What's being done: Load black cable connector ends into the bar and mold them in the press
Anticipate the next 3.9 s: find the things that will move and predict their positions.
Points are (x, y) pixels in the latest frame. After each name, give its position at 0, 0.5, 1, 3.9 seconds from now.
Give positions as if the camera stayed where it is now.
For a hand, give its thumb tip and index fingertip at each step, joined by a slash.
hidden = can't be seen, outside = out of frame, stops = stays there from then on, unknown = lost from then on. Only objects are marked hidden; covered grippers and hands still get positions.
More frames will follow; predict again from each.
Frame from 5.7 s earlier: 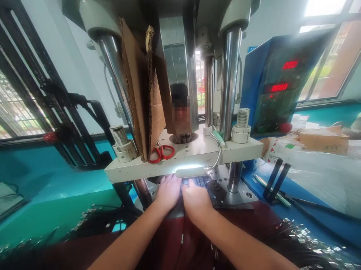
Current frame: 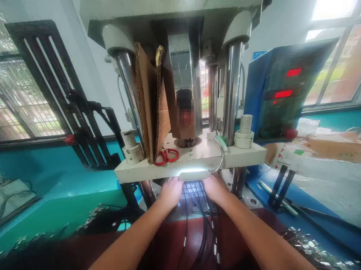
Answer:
left hand: (181, 186)/(186, 183) (182, 187)/(189, 181) (184, 188)/(193, 180) unknown

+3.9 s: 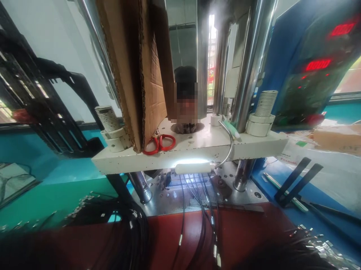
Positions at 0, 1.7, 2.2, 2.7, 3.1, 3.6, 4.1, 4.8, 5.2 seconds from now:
bunch of black cables with white labels: (204, 218) (204, 254) outside outside stops

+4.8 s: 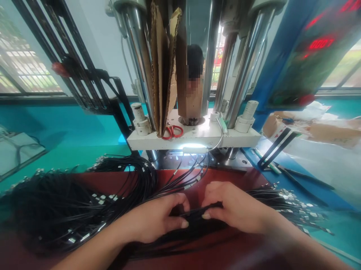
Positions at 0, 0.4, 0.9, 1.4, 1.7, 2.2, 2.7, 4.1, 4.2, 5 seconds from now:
bunch of black cables with metal connectors: (195, 214) (194, 211) (197, 216) (196, 216) (197, 217) (198, 216) (199, 214) (212, 205) (214, 205) (261, 225)
left hand: (186, 225)/(187, 218) (186, 225)/(187, 223) (185, 229)/(187, 220) (184, 230)/(187, 220) (184, 230)/(187, 220) (191, 236)/(191, 222) (195, 234)/(193, 218) (192, 223)/(184, 223) (191, 220)/(183, 220) (289, 262)/(281, 246)
right hand: (206, 216)/(206, 218) (206, 204)/(207, 209) (210, 222)/(212, 220) (211, 217)/(212, 219) (212, 222)/(215, 221) (216, 224)/(216, 220) (216, 221)/(216, 219) (263, 189)/(250, 183) (270, 183)/(258, 180) (277, 236)/(251, 204)

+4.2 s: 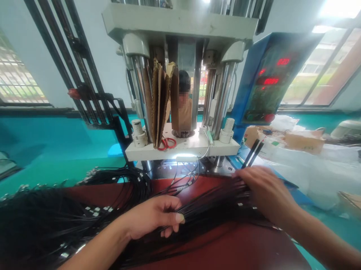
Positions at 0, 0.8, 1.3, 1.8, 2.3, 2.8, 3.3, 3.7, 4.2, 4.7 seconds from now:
bunch of black cables with metal connectors: (203, 205) (236, 214) (232, 204) (229, 204) (230, 205) (229, 205) (234, 203) (231, 199) (231, 197) (232, 196)
left hand: (184, 218)/(177, 220) (254, 236)/(253, 231) (237, 232)/(238, 232) (237, 230)/(235, 223) (237, 231)/(236, 223) (236, 230)/(234, 222) (239, 231)/(235, 217) (234, 214)/(224, 207) (234, 214)/(230, 206) (233, 214)/(227, 212)
right hand: (246, 183)/(237, 182) (248, 221)/(228, 196) (262, 192)/(248, 169) (244, 182)/(236, 169) (237, 186)/(233, 182) (235, 174)/(231, 170) (224, 190)/(222, 185) (219, 182)/(213, 175) (222, 183)/(221, 181) (222, 178)/(217, 174)

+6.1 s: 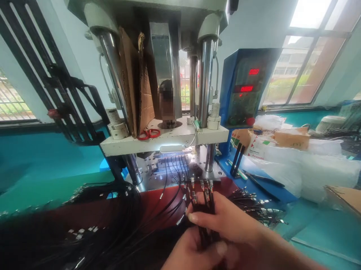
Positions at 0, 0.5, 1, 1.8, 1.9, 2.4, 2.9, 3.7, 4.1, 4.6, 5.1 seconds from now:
bunch of black cables with metal connectors: (206, 219) (216, 228) (212, 232) (208, 228) (205, 228) (209, 228) (210, 228) (212, 228) (210, 225) (207, 224) (208, 227)
slotted metal bar: (197, 181) (197, 181) (197, 180) (215, 191) (217, 193) (219, 204) (219, 206) (216, 204) (226, 205) stops
right hand: (193, 216)/(190, 213) (196, 205)/(192, 210) (207, 181)/(205, 175) (226, 204)/(220, 200) (230, 212)/(222, 205) (232, 213)/(223, 209) (229, 215)/(221, 210) (228, 217)/(219, 210) (238, 215)/(230, 210) stops

